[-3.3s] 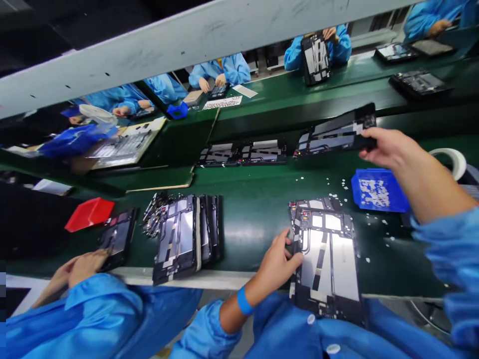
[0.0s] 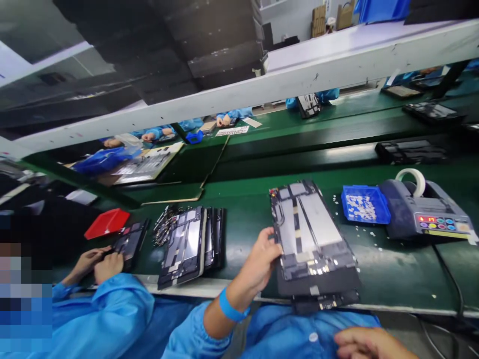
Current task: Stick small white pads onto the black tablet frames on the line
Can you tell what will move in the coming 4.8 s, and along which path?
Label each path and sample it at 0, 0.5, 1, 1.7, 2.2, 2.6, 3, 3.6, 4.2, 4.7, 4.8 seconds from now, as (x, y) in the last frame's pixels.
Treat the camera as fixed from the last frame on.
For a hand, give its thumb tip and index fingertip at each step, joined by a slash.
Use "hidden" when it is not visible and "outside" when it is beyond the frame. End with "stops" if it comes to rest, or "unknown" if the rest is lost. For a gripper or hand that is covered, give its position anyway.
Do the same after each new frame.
black tablet frame with silver panel: (311, 234) (318, 256) (322, 265) stops
left hand: (286, 248)/(281, 231) (295, 263)/(282, 233) (287, 211)/(302, 207) (291, 221)/(292, 210) (290, 220)/(294, 220) (292, 222)/(295, 223) (290, 222)/(294, 222) (291, 219)/(289, 221) (293, 222)/(289, 223) (280, 217)/(283, 217) (280, 217)/(285, 214)

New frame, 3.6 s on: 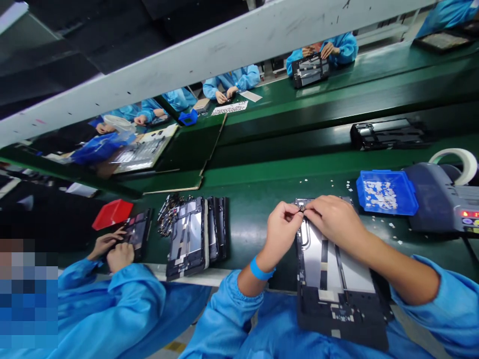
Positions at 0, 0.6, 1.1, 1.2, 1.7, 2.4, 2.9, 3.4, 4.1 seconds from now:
left hand: (300, 214)/(298, 215) (302, 217)/(298, 218) (287, 211)/(291, 211) (288, 210)/(293, 207) (293, 210)/(301, 204) stops
right hand: (305, 211)/(305, 215) (333, 201)/(334, 207) (310, 200)/(316, 209) (304, 200)/(312, 210) (308, 202)/(314, 210) (311, 198)/(313, 204) (311, 200)/(316, 206) stops

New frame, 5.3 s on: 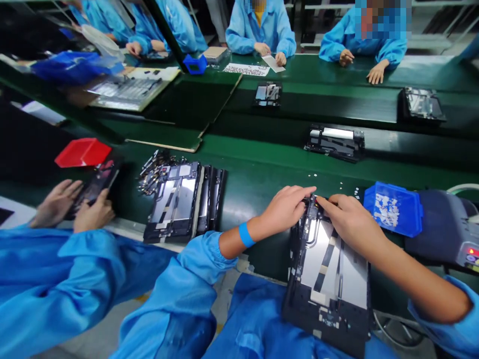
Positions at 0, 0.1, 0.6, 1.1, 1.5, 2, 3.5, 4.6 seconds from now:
left hand: (300, 203)/(317, 192) (301, 201)/(315, 188) (306, 196)/(319, 195) (312, 194)/(317, 196) (310, 196)/(317, 196) (317, 200)/(319, 203) (316, 203)/(316, 208) (316, 198)/(306, 201)
right hand: (331, 213)/(316, 200) (331, 213)/(317, 200) (328, 212)/(317, 200) (332, 201)/(327, 201) (326, 202)/(328, 209) (326, 203)/(332, 211) (333, 212)/(321, 206) outside

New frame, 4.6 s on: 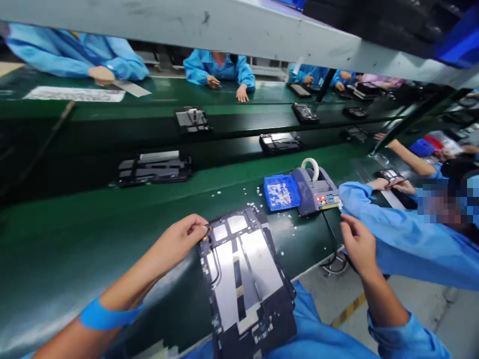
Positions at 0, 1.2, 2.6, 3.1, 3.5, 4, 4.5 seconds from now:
left hand: (208, 227)/(206, 233) (192, 244)/(195, 236) (207, 237)/(208, 242) (207, 234)/(208, 238) (208, 232)/(207, 238) (208, 236)/(207, 226) (199, 262)/(190, 235)
right hand: (339, 225)/(335, 218) (279, 229)/(280, 231) (234, 231)/(217, 230) (232, 232)/(216, 231) (233, 231)/(217, 231) (233, 232)/(220, 231) (261, 231)/(252, 223)

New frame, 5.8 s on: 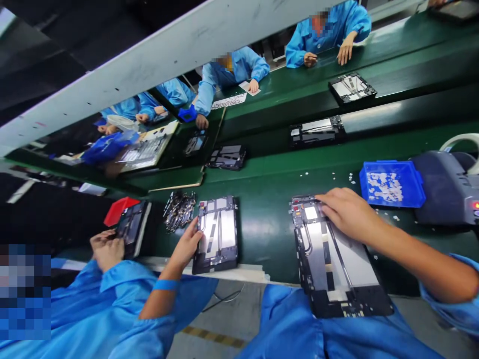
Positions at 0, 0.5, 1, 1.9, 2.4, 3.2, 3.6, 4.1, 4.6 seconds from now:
left hand: (206, 229)/(200, 216) (294, 222)/(299, 210) (299, 218)/(299, 214) (299, 219)/(303, 219) (301, 217)/(298, 215) (300, 216)/(298, 216) (301, 219)/(303, 219) (301, 216)/(300, 216) (283, 222)/(291, 217)
right hand: (325, 208)/(315, 202) (305, 211)/(301, 217) (305, 215)/(303, 217) (316, 208)/(316, 215) (312, 217)/(313, 221) (355, 199)/(354, 202) (310, 216)/(309, 222) (366, 196)/(366, 200) (307, 207)/(311, 214)

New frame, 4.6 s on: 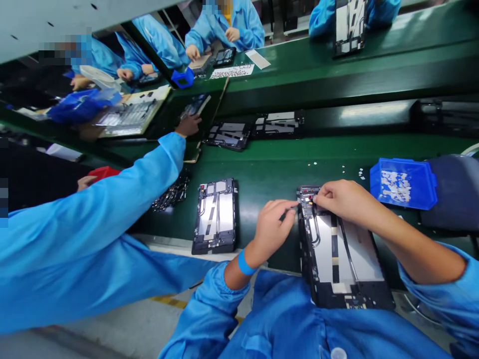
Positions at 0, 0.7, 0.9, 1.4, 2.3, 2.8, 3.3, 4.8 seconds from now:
left hand: (292, 211)/(301, 206) (299, 206)/(307, 199) (300, 207)/(307, 199) (294, 204)/(307, 201) (299, 207)/(305, 201) (298, 200)/(306, 194) (297, 203)/(305, 197) (302, 212)/(303, 216)
right hand: (317, 198)/(321, 206) (316, 198)/(321, 206) (316, 197)/(320, 204) (326, 210)/(310, 206) (342, 205)/(326, 201) outside outside (330, 201)/(314, 195)

